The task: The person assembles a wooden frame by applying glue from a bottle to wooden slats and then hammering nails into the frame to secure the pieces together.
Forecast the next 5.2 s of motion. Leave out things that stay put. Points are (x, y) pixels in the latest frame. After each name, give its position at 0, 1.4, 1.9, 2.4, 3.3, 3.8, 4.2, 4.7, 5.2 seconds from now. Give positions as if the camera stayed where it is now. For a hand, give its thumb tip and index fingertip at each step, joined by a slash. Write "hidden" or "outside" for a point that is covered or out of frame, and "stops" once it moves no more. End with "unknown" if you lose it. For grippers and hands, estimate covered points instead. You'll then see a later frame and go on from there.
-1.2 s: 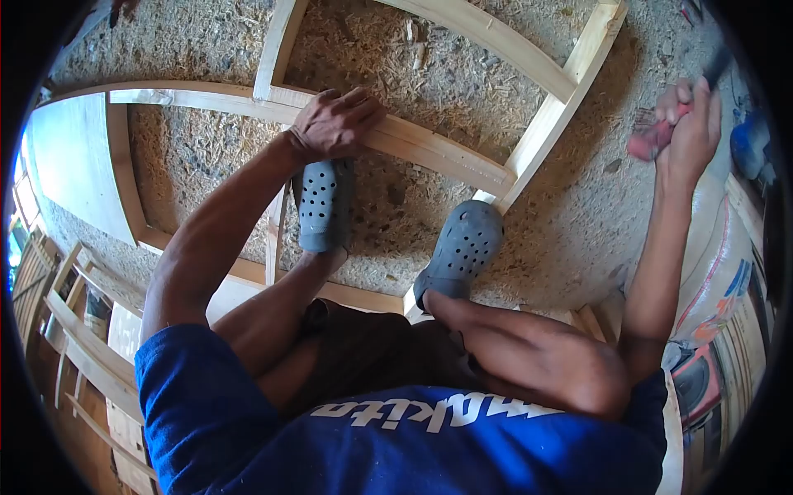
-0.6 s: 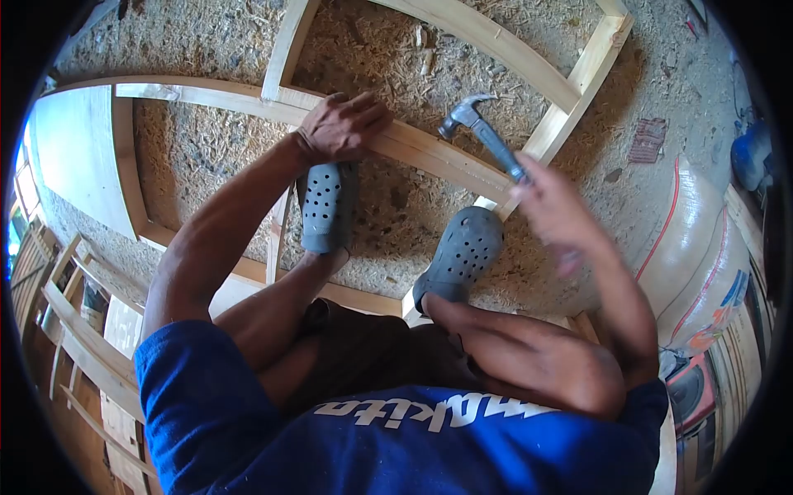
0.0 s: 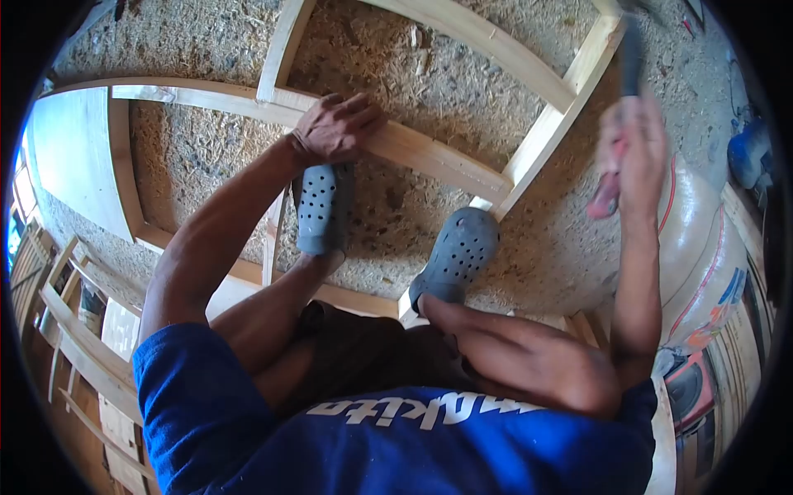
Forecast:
claw hammer with red and black handle: (628, 101) (492, 175) (625, 185) (725, 201) outside (350, 46) (321, 85) (299, 87) (317, 95)
left hand: (367, 139)/(380, 114) (364, 157)/(380, 117) (426, 139)/(421, 76) unknown
right hand: (631, 98)/(616, 83) (505, 184)/(500, 170) (596, 187)/(594, 195) (712, 176)/(693, 166) outside (333, 68)/(353, 54) (319, 131)/(339, 92) (313, 129)/(324, 79) (325, 141)/(334, 90)

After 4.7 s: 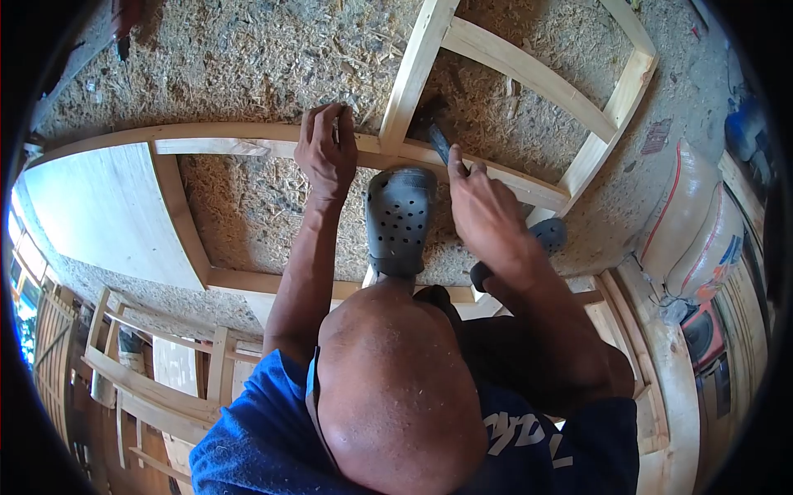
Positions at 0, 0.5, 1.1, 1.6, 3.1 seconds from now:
claw hammer with red and black handle: (446, 153) (450, 153) (537, 167) (551, 155) (579, 137)
left hand: (346, 111)/(340, 107) (354, 111)/(350, 106) (444, 131)/(437, 127) (444, 131)/(433, 133) (452, 131)/(441, 132)
right hand: (472, 196)/(470, 148) (465, 195)/(469, 151) (539, 209)/(547, 173) (557, 188)/(557, 156) (578, 155)/(574, 125)

